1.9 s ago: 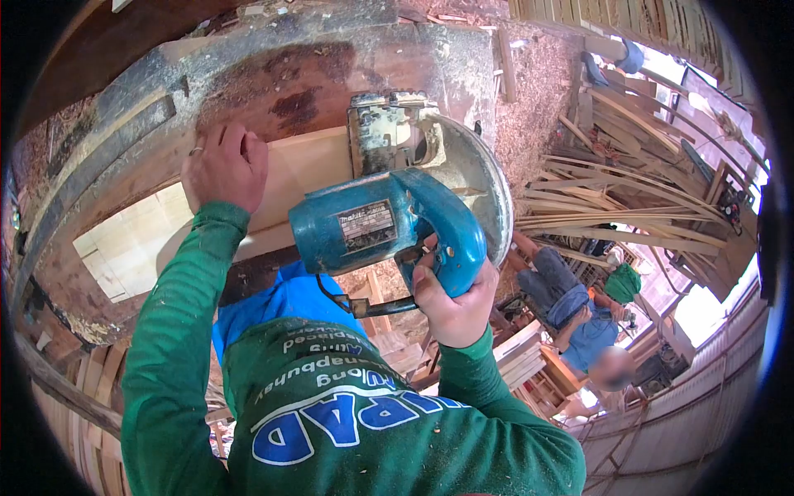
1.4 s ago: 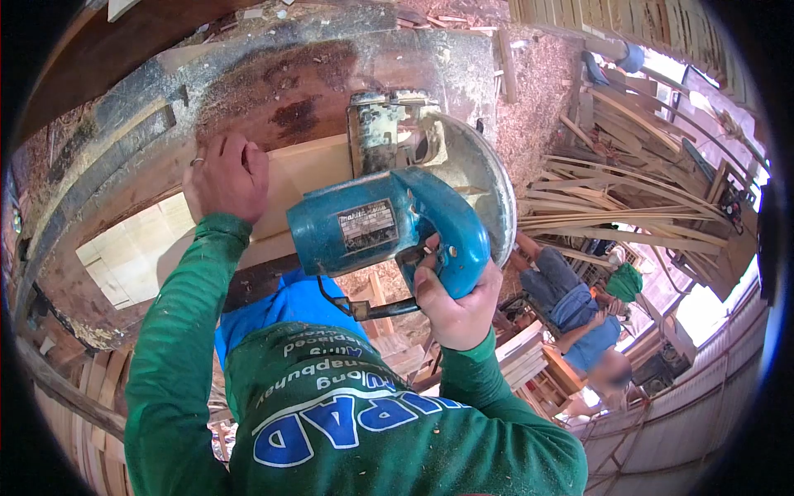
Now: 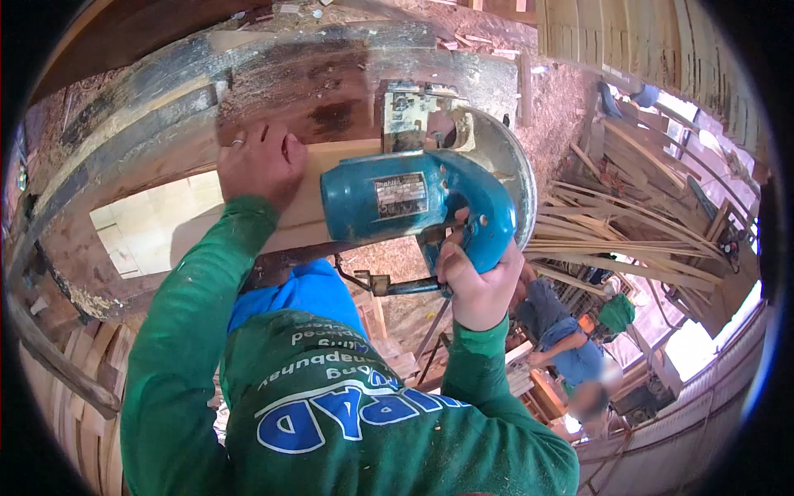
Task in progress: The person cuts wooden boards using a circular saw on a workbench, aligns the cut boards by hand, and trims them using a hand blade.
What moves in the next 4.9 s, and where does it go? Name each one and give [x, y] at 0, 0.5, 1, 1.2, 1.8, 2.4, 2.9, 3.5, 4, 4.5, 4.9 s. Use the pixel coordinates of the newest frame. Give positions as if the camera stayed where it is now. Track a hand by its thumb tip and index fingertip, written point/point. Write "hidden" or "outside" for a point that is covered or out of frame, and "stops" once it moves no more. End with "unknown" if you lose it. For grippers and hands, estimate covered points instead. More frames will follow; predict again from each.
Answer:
teal circular saw: [431, 192] [428, 159] [428, 343] [405, 357] [388, 354] [429, 333] [435, 303] [443, 283] [420, 270] [417, 288] [416, 303]
pale wooden board: [288, 205] [276, 202] [305, 193] [331, 225] [326, 250] [251, 199] [221, 280] [203, 319] [205, 308] [202, 313] [208, 302]
left hand: [289, 140]/[278, 140] [288, 127]/[281, 123] [337, 153]/[329, 110] [423, 210]/[459, 167] [471, 297]/[495, 289] [150, 216]/[115, 165] [213, 308]/[175, 282] [206, 361]/[195, 348] [230, 359]/[222, 348] [230, 363]/[218, 346] [239, 357]/[230, 345]
right hand: [448, 250]/[455, 222] [451, 188]/[456, 176] [432, 361]/[440, 344] [406, 368]/[414, 355] [393, 361]/[398, 355] [422, 341]/[426, 332] [429, 313]/[433, 301] [424, 283]/[425, 273] [421, 269]/[422, 263] [430, 292]/[429, 284] [403, 294]/[401, 284]

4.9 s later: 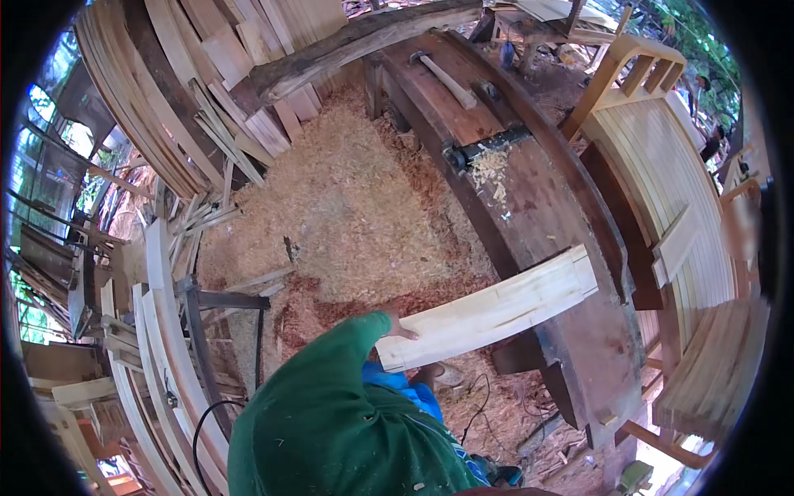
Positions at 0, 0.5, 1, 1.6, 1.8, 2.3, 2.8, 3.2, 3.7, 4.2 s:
teal circular saw: [499, 474] [475, 464] [452, 483] [456, 490] [453, 492] [450, 495] [448, 485] [443, 485] [454, 487] [475, 481]
pale wooden board: [491, 314] [499, 325] [496, 335] [545, 348] [564, 339] [572, 350] [563, 382] [563, 382] [563, 382] [531, 333]
left hand: [418, 341]/[392, 324] [413, 391]/[407, 372] [468, 428]/[461, 427] [563, 416]/[550, 422] [585, 398]/[570, 413] [577, 405]/[572, 406] [630, 414]/[622, 420] [625, 392]/[619, 393] [612, 313]/[610, 313] [513, 253]/[488, 246]
right hand: [505, 461]/[510, 455] [487, 470]/[493, 464] [455, 489]/[463, 489] [456, 494]/outside [456, 495]/outside [455, 494]/outside [449, 489]/[447, 491] [442, 493]/[443, 495] [453, 494]/[454, 494] [474, 487]/[477, 487]

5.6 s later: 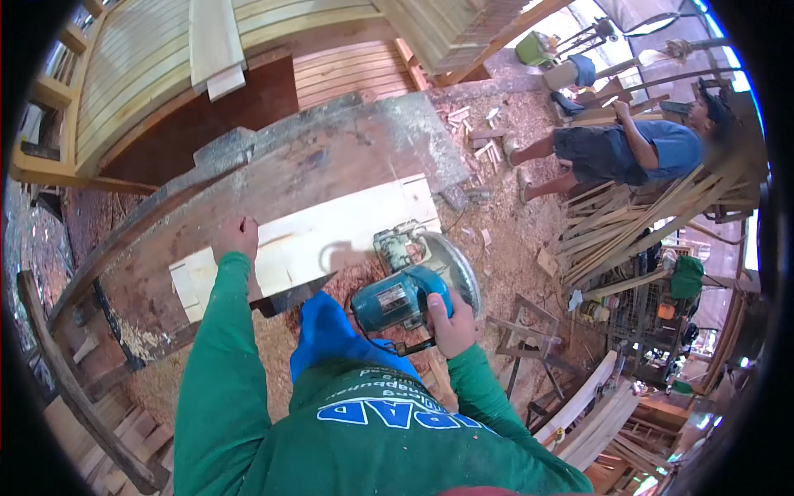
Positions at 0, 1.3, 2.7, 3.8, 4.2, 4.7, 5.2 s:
teal circular saw: [409, 288] [422, 285] [425, 291] [438, 307] stops
pale wooden board: [308, 242] [303, 243] [313, 239] [323, 231] stops
left hand: [249, 219]/[245, 223] [253, 217]/[245, 224] [255, 219]/[238, 205] stops

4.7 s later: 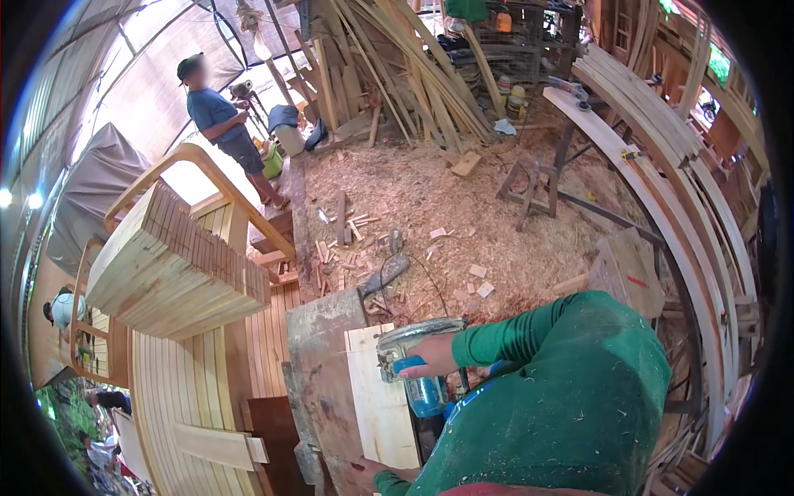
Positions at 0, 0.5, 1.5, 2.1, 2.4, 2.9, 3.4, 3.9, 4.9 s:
teal circular saw: [418, 367] [416, 366] [414, 366] [409, 369] [409, 368] [407, 369] [405, 368] [399, 373] [398, 379]
pale wooden board: [383, 410] [384, 411] [384, 412] [384, 413] [383, 412] [379, 412] [382, 417] [383, 422] [386, 428]

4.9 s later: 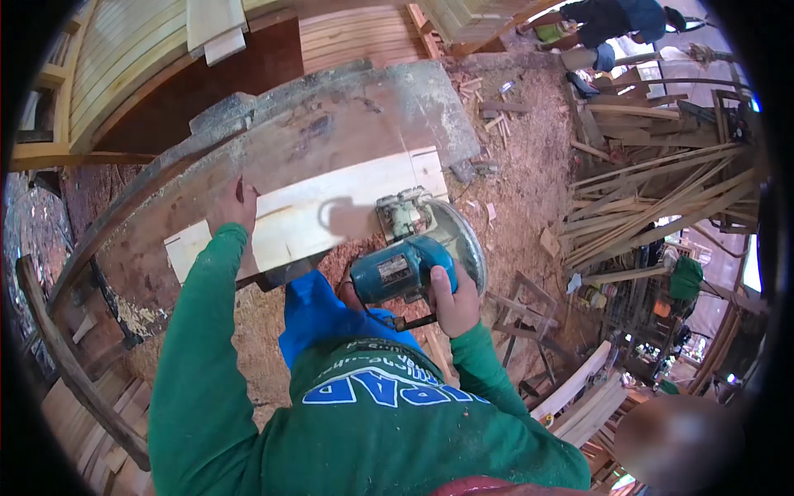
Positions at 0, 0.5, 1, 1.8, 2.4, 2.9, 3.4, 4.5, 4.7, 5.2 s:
teal circular saw: [416, 258] [417, 259] [417, 259] [413, 259] [423, 264] [446, 281] [450, 286] [447, 283] stops
pale wooden board: [308, 217] [309, 215] [306, 214] [299, 217] [302, 213] [317, 206] [306, 198] [320, 203] stops
right hand: [434, 269]/[432, 272] [434, 269]/[433, 275] [434, 268]/[433, 272] [434, 271]/[434, 273] [435, 273]/[433, 274] [444, 281]/[437, 274] stops

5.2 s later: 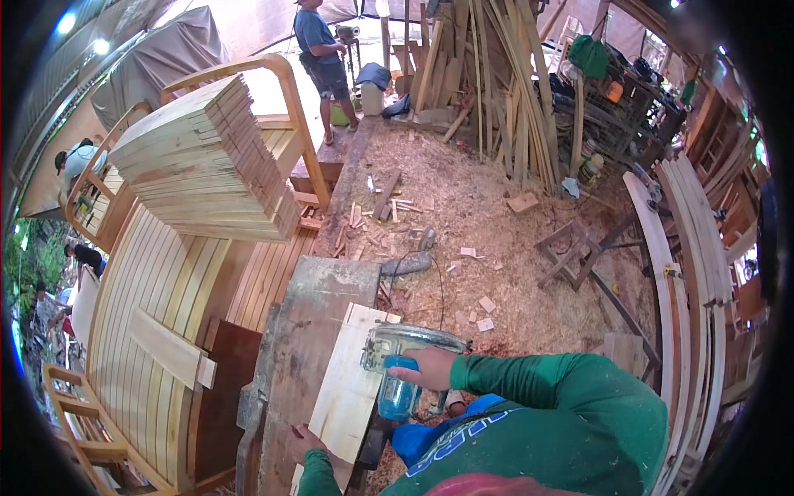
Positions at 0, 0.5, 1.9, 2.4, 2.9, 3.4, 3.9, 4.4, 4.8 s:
teal circular saw: [404, 367] [403, 367] [384, 375] stops

